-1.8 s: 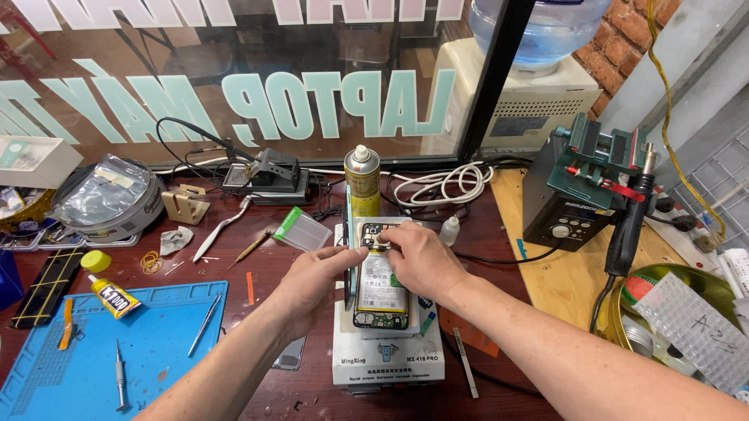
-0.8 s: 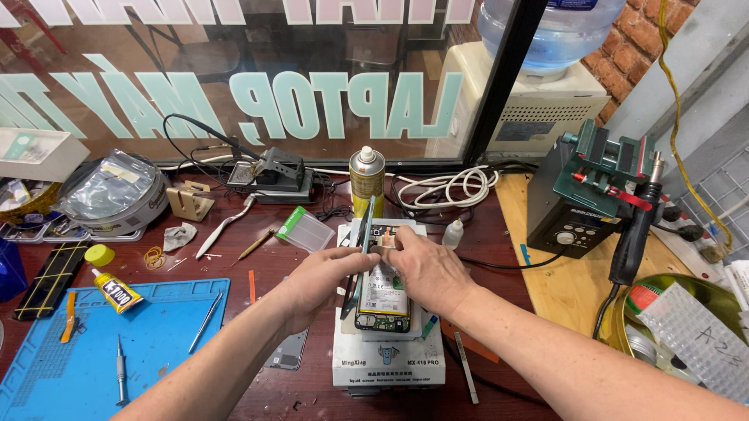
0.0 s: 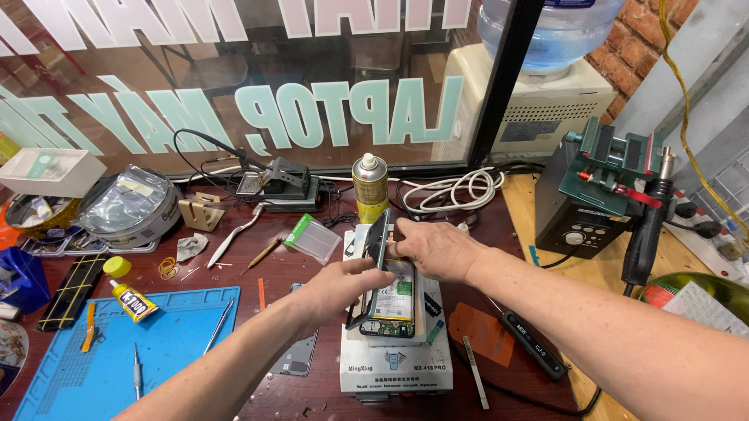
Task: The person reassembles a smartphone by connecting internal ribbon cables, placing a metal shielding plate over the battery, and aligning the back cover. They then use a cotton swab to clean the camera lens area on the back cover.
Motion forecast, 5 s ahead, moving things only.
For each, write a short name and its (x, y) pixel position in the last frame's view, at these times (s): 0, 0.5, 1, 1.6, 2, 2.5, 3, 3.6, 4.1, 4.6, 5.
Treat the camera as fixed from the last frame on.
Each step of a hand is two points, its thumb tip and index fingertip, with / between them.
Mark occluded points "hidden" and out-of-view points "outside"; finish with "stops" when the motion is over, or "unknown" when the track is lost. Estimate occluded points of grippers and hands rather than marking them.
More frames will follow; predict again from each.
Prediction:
black phone midframe with shield plate: (373, 264) (389, 254) (393, 254) (393, 252) (392, 252) (392, 251) (392, 248) (393, 251) stops
left hand: (387, 277)/(379, 272) (411, 288)/(374, 280) (422, 279)/(378, 279) (421, 276)/(385, 271) (421, 275)/(389, 272) (425, 282)/(375, 280) (430, 284)/(379, 281) (427, 292)/(379, 289) (424, 294)/(374, 282) (423, 293)/(375, 285) (424, 295)/(377, 288)
right hand: (408, 260)/(392, 256) (418, 232)/(412, 213) (422, 264)/(417, 260) (413, 272)/(404, 258) (404, 268)/(392, 252) (412, 268)/(392, 254) (411, 259)/(407, 254) (405, 262)/(399, 257) (405, 265)/(384, 258) (416, 265)/(421, 264) (410, 260)/(396, 252)

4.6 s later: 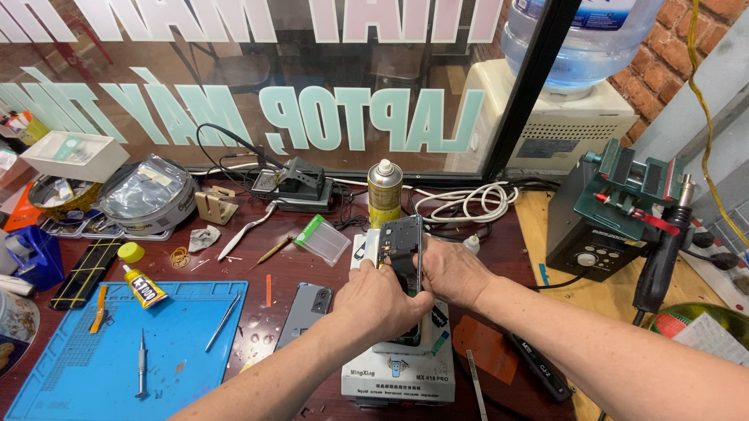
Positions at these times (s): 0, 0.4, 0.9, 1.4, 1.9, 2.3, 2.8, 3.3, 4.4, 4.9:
black phone midframe with shield plate: (401, 258) (405, 260) (404, 259) (404, 260) (403, 260) (405, 263) (406, 267) (404, 276) (411, 289) (415, 289)
opened smartphone with exposed battery: (408, 325) (408, 325) (408, 325) (408, 325) (408, 325) (408, 325) (408, 325) (408, 325) (409, 294) (415, 297)
left hand: (429, 302)/(381, 290) (430, 304)/(383, 293) (430, 301)/(383, 290) (428, 304)/(382, 285) (428, 304)/(382, 285) (427, 305)/(382, 290) (431, 308)/(384, 282) (411, 292)/(378, 267) (395, 239)/(386, 240) (393, 237)/(383, 237)
right hand: (423, 273)/(429, 272) (417, 268)/(404, 259) (421, 269)/(405, 265) (413, 264)/(412, 261) (416, 263)/(415, 256) (422, 262)/(408, 257) (435, 227)/(430, 219) (424, 241)/(420, 236) (431, 245)/(433, 253) (441, 239)/(446, 252)

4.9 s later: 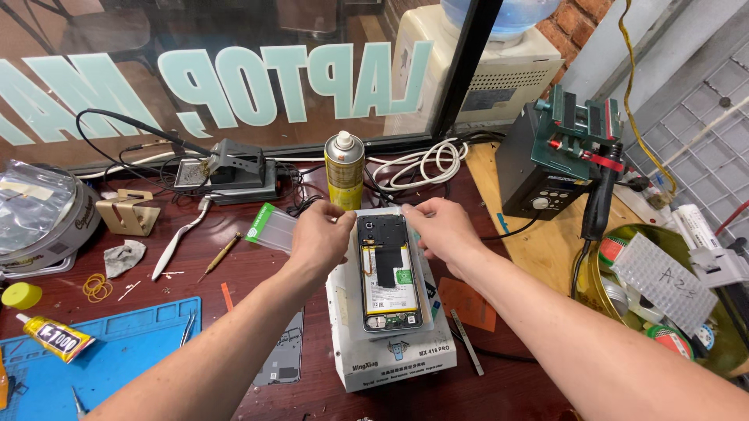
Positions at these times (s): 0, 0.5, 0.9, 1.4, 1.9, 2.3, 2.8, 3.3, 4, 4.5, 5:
black phone midframe with shield plate: (386, 265) (387, 247) (379, 242) (371, 242) (372, 242) (372, 242) (373, 243) (377, 244) stops
opened smartphone with exposed battery: (387, 274) (387, 255) (380, 252) (378, 257) (383, 261) stops
small black speaker module: (330, 242) (330, 242) (330, 242) (330, 242) (330, 242) (330, 242) (330, 242) (327, 236) (384, 253) (390, 251) (364, 237)
left hand: (355, 217)/(343, 217) (369, 267)/(360, 260) (368, 287)/(364, 288) (359, 309)/(359, 288) (363, 301)/(355, 291) (364, 302)/(354, 288) (320, 247)/(319, 239) (323, 239)/(317, 239) (358, 242)/(351, 235) (340, 233)/(336, 219) (342, 229)/(345, 231)
right hand: (405, 210)/(410, 221) (410, 237)/(410, 236) (405, 282)/(412, 262) (396, 303)/(392, 282) (394, 298)/(396, 279) (392, 299)/(394, 279) (394, 304)/(396, 284) (400, 309)/(401, 290) (390, 215)/(380, 213) (398, 235)/(389, 239) (381, 229)/(378, 217)

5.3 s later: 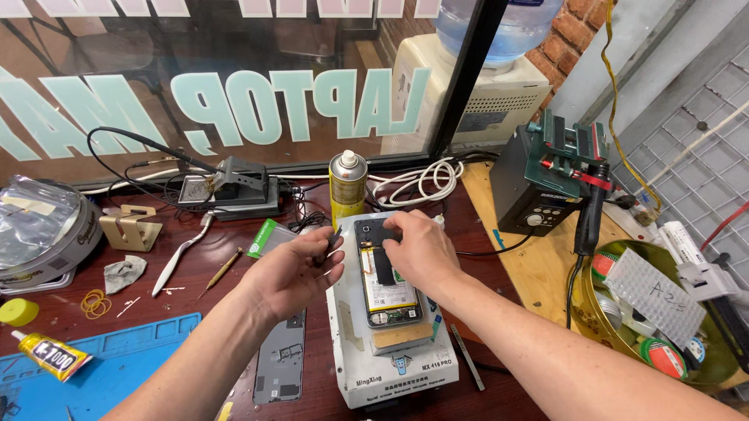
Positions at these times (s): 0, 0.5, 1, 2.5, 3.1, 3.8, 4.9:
small black speaker module: (331, 246) hidden hidden hidden hidden hidden (388, 300)
left hand: (320, 243)/(330, 232) (384, 267)/(351, 257) (382, 274)/(339, 254) (382, 280)/(344, 243) (384, 281)/(339, 241) (339, 224)/(340, 224) (355, 330)/(354, 301)
right hand: (389, 244)/(391, 228) (399, 248)/(407, 236) (389, 243)/(385, 222) (388, 255)/(386, 220) (396, 256)/(388, 224) (360, 295)/(352, 273) (404, 281)/(402, 286)

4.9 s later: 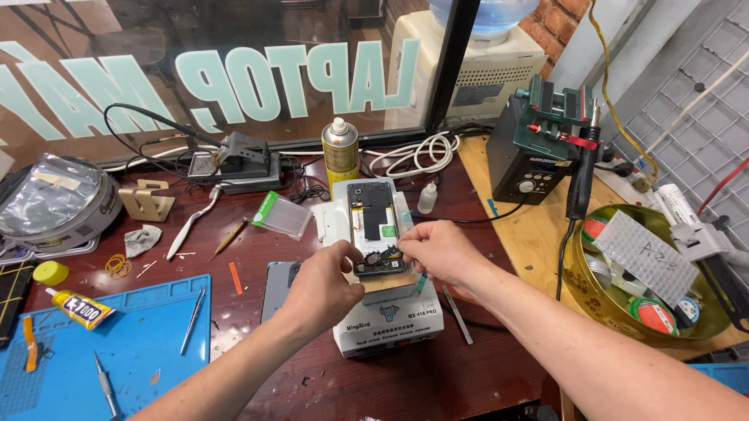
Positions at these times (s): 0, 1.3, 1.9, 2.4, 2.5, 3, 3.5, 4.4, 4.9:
left hand: (354, 290)/(352, 264) (358, 283)/(354, 264) (366, 270)/(357, 266) (364, 270)/(355, 267) (365, 269)/(356, 264) (364, 266)/(373, 260) (355, 273)/(368, 262) (359, 271)/(345, 250) (362, 270)/(344, 250)
right hand: (400, 246)/(399, 251) (389, 253)/(389, 254) (391, 260)/(400, 245) (395, 250)/(399, 252) (400, 250)/(402, 251) (395, 248)/(396, 246) (386, 261)/(395, 244) (381, 262)/(401, 241) (380, 267)/(394, 221)

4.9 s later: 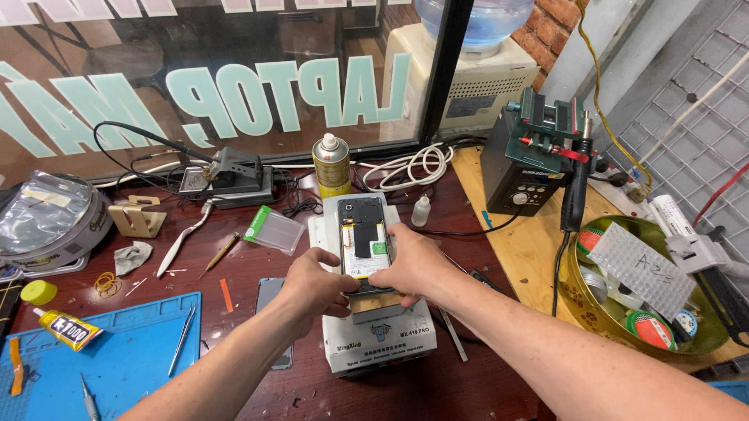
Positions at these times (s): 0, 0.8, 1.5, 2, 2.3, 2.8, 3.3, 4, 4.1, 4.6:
black phone midframe with shield plate: (365, 239) (364, 238) (362, 235) (362, 235) (363, 234) (364, 230) (370, 226) stops
left hand: (355, 285)/(338, 264) (335, 279)/(339, 282) (346, 287)/(340, 281) (350, 283)/(343, 282) (344, 282)/(340, 284) (345, 278)/(341, 283) (348, 279)/(343, 283) (355, 281)/(345, 284) (350, 279)/(346, 283) (346, 279)/(347, 285)
right hand: (373, 282)/(388, 235) (379, 305)/(376, 279) (378, 286)/(383, 275) (379, 286)/(382, 273) (381, 284)/(374, 274) (396, 269)/(377, 252) (386, 274)/(384, 254) (383, 274)/(380, 257) (386, 273)/(383, 256) (389, 269)/(382, 255)

